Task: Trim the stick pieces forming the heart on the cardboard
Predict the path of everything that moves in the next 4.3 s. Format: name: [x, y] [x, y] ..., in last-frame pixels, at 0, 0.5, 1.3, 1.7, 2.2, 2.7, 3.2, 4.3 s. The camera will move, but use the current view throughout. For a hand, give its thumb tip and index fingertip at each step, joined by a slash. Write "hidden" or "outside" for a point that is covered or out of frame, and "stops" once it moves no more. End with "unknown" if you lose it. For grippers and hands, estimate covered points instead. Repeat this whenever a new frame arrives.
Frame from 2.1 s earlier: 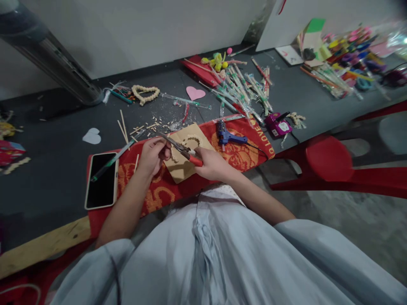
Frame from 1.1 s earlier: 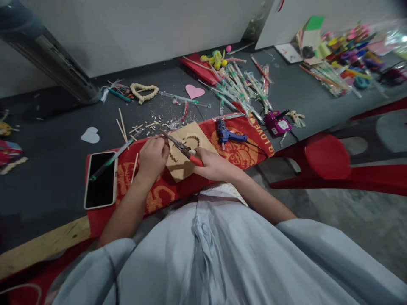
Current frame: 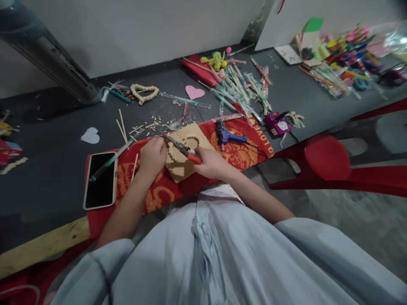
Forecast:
red-handled cutting shears: [184, 152] [181, 150] [184, 150] [185, 151] [188, 148] [203, 139] [205, 143] [217, 142]
short wooden stick piece: [166, 142] [163, 141] [163, 142] [166, 142] [168, 140] [164, 137] [172, 134] hidden
left hand: [164, 144]/[165, 149] [160, 143]/[163, 148] [162, 142]/[164, 150] [163, 144]/[164, 149] [165, 142]/[167, 148] [165, 138]/[165, 138] [170, 134]/[175, 136] [194, 148]/[196, 148]
right hand: [194, 164]/[195, 161] [190, 163]/[193, 159] [195, 165]/[194, 158] [193, 164]/[195, 161] [192, 159]/[194, 158] [206, 153]/[208, 153] [211, 156]/[214, 157] [219, 155]/[221, 156]

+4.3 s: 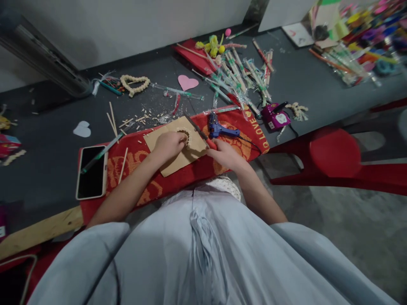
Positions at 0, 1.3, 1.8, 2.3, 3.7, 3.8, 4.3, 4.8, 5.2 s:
red-handled cutting shears: [205, 137] [192, 140] [164, 151] [144, 160] [154, 162] [155, 164] [155, 171] stops
long wooden stick: [123, 165] [123, 165] [123, 165] [123, 165] [114, 168] [119, 166] [115, 163] [107, 178] [108, 179]
left hand: [183, 143]/[186, 143] [186, 150]/[187, 151] [169, 158]/[168, 163] [152, 168]/[150, 170] [131, 169]/[134, 165] [124, 168]/[126, 163] [121, 160]/[125, 154] [126, 164]/[132, 156] [126, 163]/[132, 156]
right hand: [207, 151]/[209, 151] [197, 152]/[199, 151] [173, 163]/[176, 158] [158, 176]/[162, 168] [162, 169]/[160, 168] [162, 171]/[160, 168] [162, 178]/[163, 177] [163, 180]/[163, 178] [158, 176]/[166, 179]

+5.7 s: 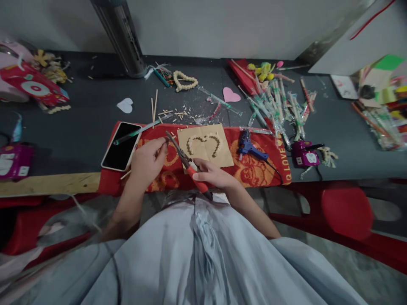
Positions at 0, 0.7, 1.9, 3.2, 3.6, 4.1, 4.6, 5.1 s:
red-handled cutting shears: [187, 164] [187, 165] [195, 164] stops
long wooden stick: [146, 158] [160, 150] [158, 165] stops
left hand: [165, 146]/[168, 146] [175, 144]/[172, 150] [173, 153]/[176, 155] [173, 155]/[174, 160] [172, 158]/[172, 165] [173, 157]/[170, 164] [174, 154]/[175, 157] [173, 157]/[172, 164]

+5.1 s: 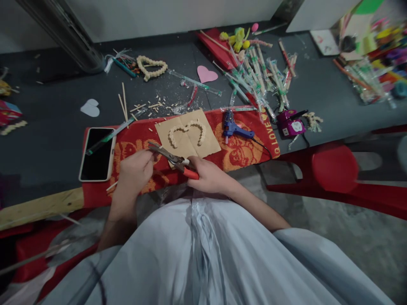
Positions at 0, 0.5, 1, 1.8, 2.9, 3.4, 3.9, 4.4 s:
long wooden stick: [131, 170] [132, 173] [131, 171] [134, 171] [137, 168] [140, 166] [142, 165] [140, 168]
left hand: [151, 157]/[152, 165] [153, 157]/[154, 164] [150, 160]/[151, 169] [155, 156]/[152, 166] [158, 154]/[154, 164] [157, 150]/[158, 155] [157, 152]/[157, 161] [159, 151]/[159, 157]

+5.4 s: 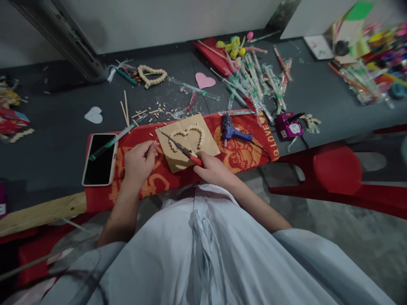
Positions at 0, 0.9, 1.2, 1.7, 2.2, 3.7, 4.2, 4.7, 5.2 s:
red-handled cutting shears: [186, 152] [176, 147] [182, 156] [178, 166] [178, 164] [180, 164] [180, 164] [180, 162] [181, 161]
long wooden stick: [150, 152] [163, 161] [155, 146] [153, 148] stops
left hand: [156, 145]/[158, 148] [180, 156]/[176, 165] [159, 146]/[165, 154] [155, 151]/[162, 152] [157, 152]/[167, 148] [157, 152]/[163, 158] [157, 152]/[161, 158] [158, 146]/[160, 153] [167, 146]/[164, 148]
right hand: [196, 167]/[196, 165] [186, 160]/[188, 163] [191, 163]/[188, 163] [186, 171]/[184, 169] [185, 168]/[185, 169] [184, 174]/[190, 172] [185, 175]/[190, 172] [187, 173]/[189, 169] [188, 175]/[188, 161]

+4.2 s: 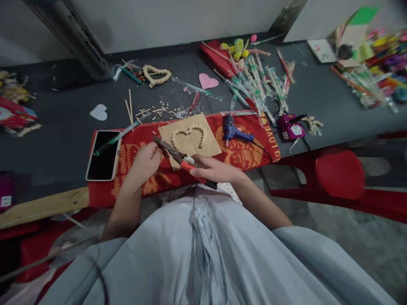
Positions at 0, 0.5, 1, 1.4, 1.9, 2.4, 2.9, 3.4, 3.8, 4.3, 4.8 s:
red-handled cutting shears: [182, 161] [182, 159] [183, 158] [186, 155] stops
long wooden stick: [158, 147] [158, 145] [156, 147] [157, 150] [149, 166] [164, 148] stops
left hand: [160, 149]/[164, 155] [162, 143]/[163, 150] [170, 143]/[167, 145] [165, 148]/[166, 148] [161, 151]/[165, 152] [163, 152]/[165, 159] [165, 151]/[167, 155] [163, 151]/[163, 159] [165, 150]/[164, 159] [165, 149]/[166, 156] [167, 145]/[171, 153]
right hand: [187, 172]/[192, 170] [189, 170]/[191, 167] [190, 173]/[190, 159] [197, 169]/[196, 163] [198, 168]/[197, 164] [199, 170]/[197, 163] [198, 168]/[198, 163] [198, 170]/[196, 162] [198, 168]/[197, 163] [200, 168]/[198, 163] [199, 167]/[196, 157]

